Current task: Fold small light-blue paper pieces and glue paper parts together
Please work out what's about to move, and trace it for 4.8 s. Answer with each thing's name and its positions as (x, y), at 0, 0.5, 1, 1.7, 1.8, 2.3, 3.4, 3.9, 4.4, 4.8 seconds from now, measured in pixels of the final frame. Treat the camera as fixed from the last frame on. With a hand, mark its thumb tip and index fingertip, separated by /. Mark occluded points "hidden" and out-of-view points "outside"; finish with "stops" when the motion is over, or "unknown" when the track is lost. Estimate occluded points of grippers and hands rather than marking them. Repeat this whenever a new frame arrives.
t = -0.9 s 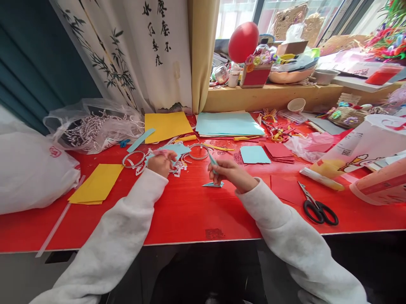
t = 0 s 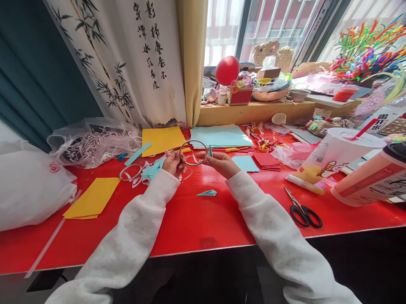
folded light-blue paper petal: (211, 152) (217, 146) (224, 143) (211, 151) (212, 151) (198, 167) (212, 191) (228, 210) (227, 212) (220, 204)
thin roll of tape: (193, 153) (201, 148) (208, 145) (199, 162) (197, 162) (195, 172) stops
glue tube with yellow tip: (305, 184) (305, 184) (305, 184) (305, 184) (305, 184) (305, 184) hidden hidden (283, 184) (245, 183)
left hand: (182, 149)/(183, 155) (199, 164)/(197, 162) (180, 160)/(183, 151) (193, 165)/(191, 167) (193, 165)/(190, 167) (193, 160)/(192, 158) (211, 183)/(209, 187) (228, 203)/(226, 204) (220, 215)/(228, 209) (209, 210)/(220, 207)
right hand: (207, 155)/(205, 159) (214, 150)/(211, 151) (220, 144)/(219, 147) (209, 152)/(207, 156) (212, 148)/(206, 153) (198, 165)/(196, 170) (251, 175)/(252, 168) unknown

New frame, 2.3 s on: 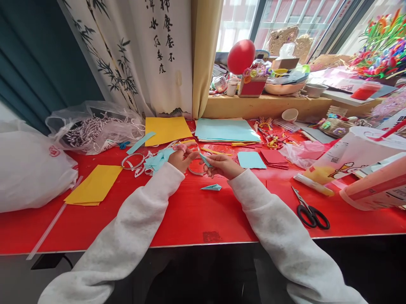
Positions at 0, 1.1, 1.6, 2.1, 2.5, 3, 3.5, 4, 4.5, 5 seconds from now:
folded light-blue paper petal: (205, 160) (218, 185) (233, 205) (232, 207) (225, 199) (221, 197) (218, 196) (217, 197) (216, 198) (221, 197)
glue tube with yellow tip: (314, 185) hidden hidden (306, 185) (259, 182) (239, 189) (233, 192) (232, 194) (232, 194) (267, 176)
left hand: (199, 152)/(197, 149) (217, 177)/(214, 181) (234, 198)/(230, 198) (224, 210)/(233, 204) (214, 204)/(225, 201) (212, 209)/(222, 201) (217, 205)/(219, 205) (213, 206)/(216, 212) (214, 206)/(214, 215) (213, 204)/(218, 212)
right hand: (205, 157)/(202, 163) (260, 171)/(261, 164) unknown

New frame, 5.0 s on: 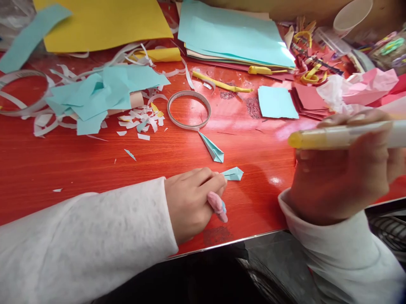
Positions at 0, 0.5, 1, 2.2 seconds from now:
folded light-blue paper petal: (233, 174) (236, 173) (236, 172) (225, 170)
glue tube with yellow tip: (349, 137) (292, 130) (290, 131) (269, 152)
left hand: (222, 194)/(225, 194) (221, 191)/(228, 180) (214, 189)/(229, 177) (216, 189)/(228, 183)
right hand: (364, 127)/(348, 128) (306, 121)/(298, 123) (311, 116)/(287, 125) (260, 117)/(275, 161)

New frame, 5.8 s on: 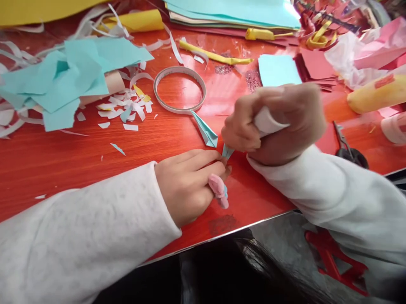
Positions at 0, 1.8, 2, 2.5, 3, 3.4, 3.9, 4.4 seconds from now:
glue tube with yellow tip: (266, 123) hidden (218, 117) (200, 112) (200, 120) (191, 108) (200, 119) (198, 111)
left hand: (224, 182)/(225, 178) (205, 140)/(213, 109) (211, 145)/(216, 115) (172, 118)/(190, 56) (192, 132)/(179, 96) (184, 95)/(171, 91) (199, 135)/(179, 114) (195, 125)/(171, 109)

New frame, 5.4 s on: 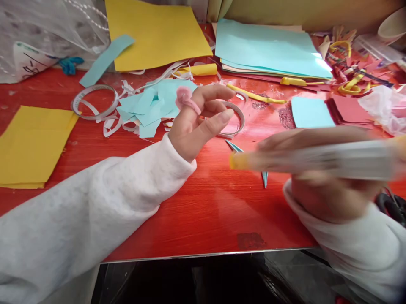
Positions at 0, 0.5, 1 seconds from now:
glue tube with yellow tip: (261, 157) (266, 168) (280, 157)
left hand: (239, 115)/(236, 100) (236, 121)/(239, 110) (242, 125)/(242, 121)

